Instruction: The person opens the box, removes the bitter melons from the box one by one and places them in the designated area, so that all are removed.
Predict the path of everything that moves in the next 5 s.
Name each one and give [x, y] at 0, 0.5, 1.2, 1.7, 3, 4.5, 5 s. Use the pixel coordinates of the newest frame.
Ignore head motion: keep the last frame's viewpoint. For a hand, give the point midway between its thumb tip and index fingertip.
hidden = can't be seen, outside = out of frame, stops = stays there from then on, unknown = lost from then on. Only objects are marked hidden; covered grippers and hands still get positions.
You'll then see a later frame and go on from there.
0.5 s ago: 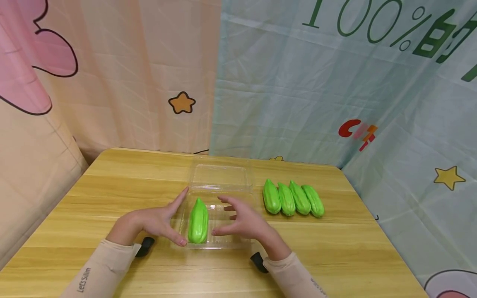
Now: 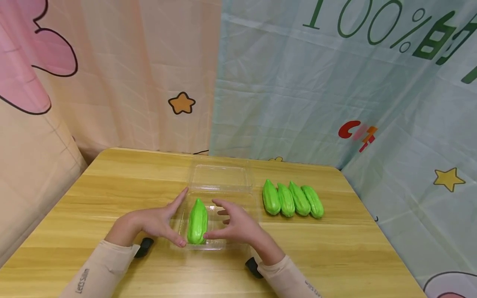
green bitter melon: [198, 223] [198, 223] [198, 223] [198, 222] [219, 206] [259, 196] [272, 193]
right hand: [205, 218] [199, 221] [192, 223] [191, 226] [215, 209] [258, 199] [271, 192]

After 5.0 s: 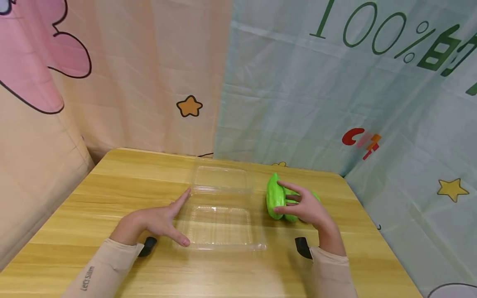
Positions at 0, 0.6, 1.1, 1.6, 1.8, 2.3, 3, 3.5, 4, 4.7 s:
green bitter melon: [276, 197] [292, 198] [311, 199] [329, 201] [334, 204] [332, 209] stops
right hand: [275, 196] [292, 196] [311, 198] [328, 201] [332, 205] [332, 211] [329, 209] [331, 205] [337, 193] [317, 181]

